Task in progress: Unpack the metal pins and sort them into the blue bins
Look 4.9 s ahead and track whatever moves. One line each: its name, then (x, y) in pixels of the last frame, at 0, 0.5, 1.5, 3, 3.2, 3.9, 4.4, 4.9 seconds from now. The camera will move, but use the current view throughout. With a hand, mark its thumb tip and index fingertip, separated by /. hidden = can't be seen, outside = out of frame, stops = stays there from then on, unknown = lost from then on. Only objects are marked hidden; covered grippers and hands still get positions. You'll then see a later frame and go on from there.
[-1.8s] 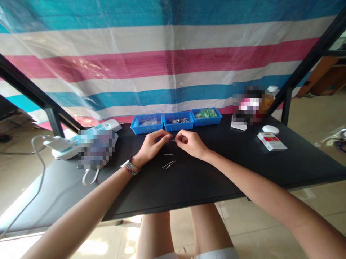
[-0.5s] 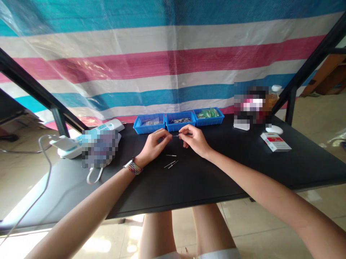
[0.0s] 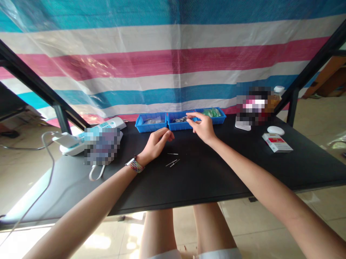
metal pin: (175, 163) (173, 165) (176, 159) (177, 139) (178, 136) (177, 135) (178, 135) (183, 125)
left hand: (171, 132)/(173, 140) (171, 132)/(172, 141) (172, 132)/(172, 141) (178, 139)/(175, 134) (177, 138)/(174, 137) (176, 134)/(172, 141) (176, 138)/(173, 139) (172, 132)/(170, 133)
right hand: (188, 121)/(187, 118) (176, 165)/(174, 166) (179, 161)/(172, 164) (179, 141)/(180, 143) (180, 136)/(183, 140) (179, 135)/(182, 135) (180, 131)/(183, 135) (184, 126)/(186, 127)

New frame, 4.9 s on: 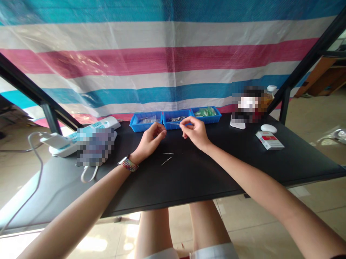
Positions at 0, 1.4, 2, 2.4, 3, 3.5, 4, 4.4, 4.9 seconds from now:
metal pin: (168, 153) (173, 133) (173, 133) (173, 133) (173, 135) hidden hidden hidden hidden
metal pin: (166, 161) (166, 161) (166, 161) (166, 161) (166, 161) (166, 161) (165, 157) (173, 135) (171, 134)
left hand: (167, 131)/(165, 133) (172, 135)/(169, 142) (172, 134)/(168, 141) (171, 135)/(168, 137) (170, 134)/(165, 143) (169, 134)/(161, 146) (166, 131)/(162, 144) (171, 136)/(169, 139) (170, 134)/(167, 144)
right hand: (180, 125)/(181, 126) (175, 136)/(176, 134) (175, 135)/(177, 134) (175, 132)/(177, 135) (176, 138)/(178, 137) (187, 128)/(181, 126) (173, 154)/(172, 156) (177, 135)/(180, 138) (176, 134)/(177, 134)

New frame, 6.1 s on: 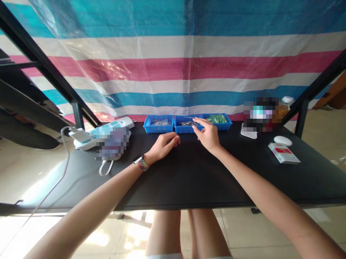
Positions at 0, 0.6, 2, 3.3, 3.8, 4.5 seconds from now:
blue plastic bin: (159, 124) (157, 126) (206, 150) (221, 125) (196, 133) (158, 127)
bunch of small clear bags: (159, 122) (161, 124) (211, 149) (216, 156) stops
left hand: (179, 138)/(178, 145) (160, 135)/(161, 129) (203, 159)/(204, 149) (189, 168)/(184, 170) (198, 148)/(185, 119) (159, 131)/(156, 116)
right hand: (195, 127)/(193, 124) (192, 140)/(188, 142) (215, 141)/(207, 134) (222, 121)/(216, 115) (200, 136)/(202, 128) (201, 132)/(196, 131)

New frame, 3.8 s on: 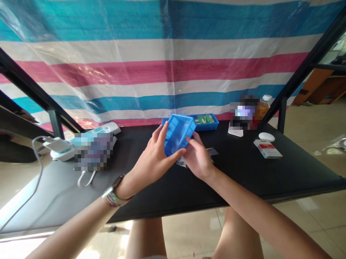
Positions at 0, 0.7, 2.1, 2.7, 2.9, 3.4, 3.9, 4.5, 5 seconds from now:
blue plastic bin: (178, 135) (145, 131) (148, 126) stops
blue plastic bin: (165, 122) (175, 128) (177, 134) (179, 133) (203, 128) (229, 141) (201, 142) (199, 142) (202, 136)
bunch of small clear bags: (187, 160) (187, 160) (187, 160) (187, 160) (187, 160) (199, 160) (195, 162) stops
pile of metal pins: (176, 126) (176, 126) (177, 133) (183, 136) (207, 130) (231, 146) (202, 145) (199, 152) (197, 153)
left hand: (182, 151)/(169, 121) (147, 135)/(143, 120) (157, 132)/(163, 123) (161, 133)/(155, 116) (182, 150)/(183, 133) (204, 171)/(205, 159) (199, 168)/(198, 169) (202, 176)/(201, 168) (202, 186)/(205, 167)
right hand: (184, 138)/(186, 129) (189, 134)/(183, 133) (187, 133)/(191, 132) (192, 128)/(194, 132) (217, 124)/(215, 131) (241, 143)/(240, 139) (214, 139)/(207, 129) (214, 149)/(203, 141) (217, 144)/(206, 137)

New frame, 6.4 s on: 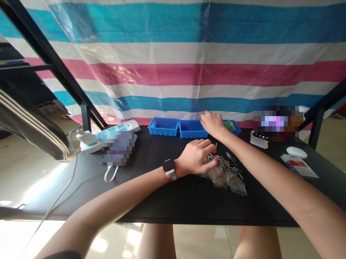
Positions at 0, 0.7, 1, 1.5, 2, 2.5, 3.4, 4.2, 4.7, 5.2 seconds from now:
blue plastic bin: (229, 127) (229, 127) (229, 127) (224, 128) (227, 133) (233, 142) (243, 146) (247, 140) (240, 125) (228, 122)
bunch of green packets: (229, 125) (229, 125) (229, 125) (224, 125) (228, 130) (235, 140) (251, 148) (257, 163) stops
left hand: (217, 156)/(213, 153) (174, 135)/(177, 131) (175, 133)/(176, 132) (182, 137)/(185, 124) (207, 146)/(213, 126) (223, 180)/(229, 163) (223, 172)/(223, 162) (223, 172)/(218, 157) (225, 173)/(226, 158) (225, 169)/(224, 153)
right hand: (202, 119)/(202, 120) (198, 132)/(193, 130) (197, 133)/(192, 131) (231, 124)/(234, 124) (233, 132)/(238, 132) (245, 141)/(245, 137) (253, 154)/(256, 139) (257, 157)/(252, 143) (249, 126)/(254, 115) (239, 119)/(239, 117)

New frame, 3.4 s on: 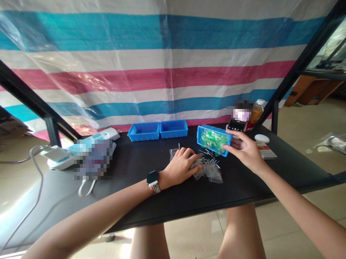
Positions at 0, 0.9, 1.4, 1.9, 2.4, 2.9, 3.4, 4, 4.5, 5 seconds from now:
blue plastic bin: (214, 140) (216, 134) (213, 122) (205, 120) (210, 125) (200, 127) stops
bunch of small clear bags: (202, 170) (202, 170) (202, 170) (202, 170) (202, 170) (202, 170) (202, 170) (202, 170) (210, 180) (200, 189)
bunch of green packets: (214, 141) (212, 153) (212, 153) (212, 153) (212, 153) (212, 153) (212, 153) (212, 153) (204, 161) (185, 172)
left hand: (202, 167)/(202, 158) (201, 167)/(196, 153) (202, 167)/(204, 154) (201, 164)/(201, 149) (210, 148)/(203, 138) (212, 157)/(204, 146) (212, 161)/(205, 148) (190, 161)/(195, 142) (201, 177)/(194, 149) (190, 189)/(185, 161)
right hand: (224, 146)/(226, 133) (227, 148)/(221, 137) (220, 122)/(224, 112) (214, 116)/(214, 115) (219, 119)/(217, 119) (209, 122)/(207, 118) (210, 122)/(207, 118) (219, 148)/(215, 133) (199, 161)/(193, 145) (181, 171)/(171, 152)

